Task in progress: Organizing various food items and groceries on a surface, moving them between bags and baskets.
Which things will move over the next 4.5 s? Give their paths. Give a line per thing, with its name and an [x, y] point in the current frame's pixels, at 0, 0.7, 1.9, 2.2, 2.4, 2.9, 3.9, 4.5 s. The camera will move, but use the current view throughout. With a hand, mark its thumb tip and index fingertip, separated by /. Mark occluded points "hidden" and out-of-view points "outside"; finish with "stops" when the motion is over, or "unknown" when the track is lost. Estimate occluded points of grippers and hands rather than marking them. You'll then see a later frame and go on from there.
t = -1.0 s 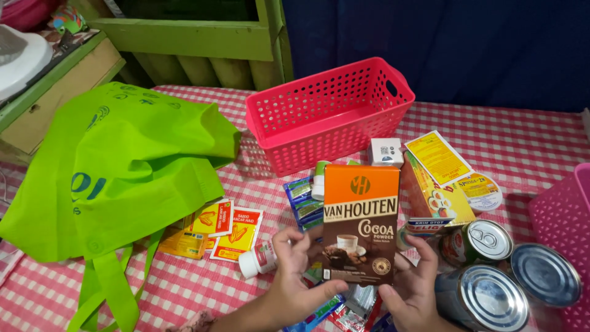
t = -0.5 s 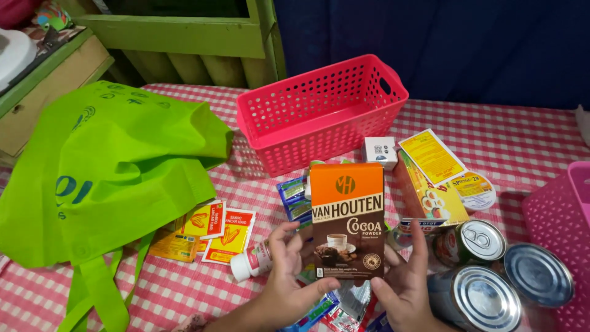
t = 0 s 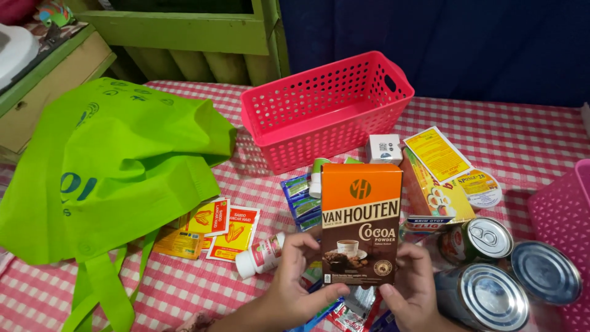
left hand: [343, 291]/[313, 241] [345, 284]/[311, 225] [344, 284]/[317, 241] [345, 285]/[312, 234] [344, 284]/[314, 232] [344, 283]/[313, 225] stops
right hand: [384, 285]/[399, 247] [385, 280]/[405, 233] [385, 281]/[397, 251] [385, 281]/[402, 238] [383, 280]/[396, 236] [382, 279]/[398, 231] [382, 280]/[401, 235] [384, 280]/[403, 236]

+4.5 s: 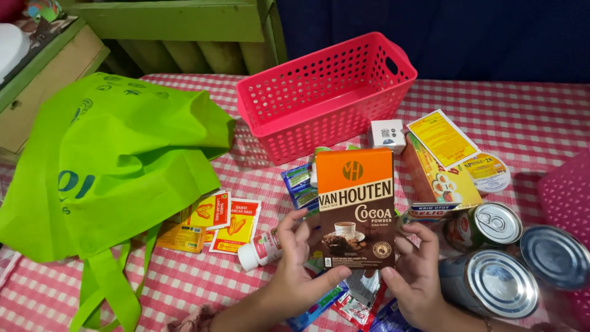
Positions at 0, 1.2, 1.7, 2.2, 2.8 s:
left hand: [346, 271]/[311, 213] [347, 268]/[308, 197] [345, 267]/[310, 195] [345, 271]/[296, 199] [344, 270]/[312, 203]
right hand: [385, 268]/[403, 224] [381, 262]/[395, 210] [380, 265]/[398, 207] [381, 271]/[410, 208] [379, 272]/[396, 222]

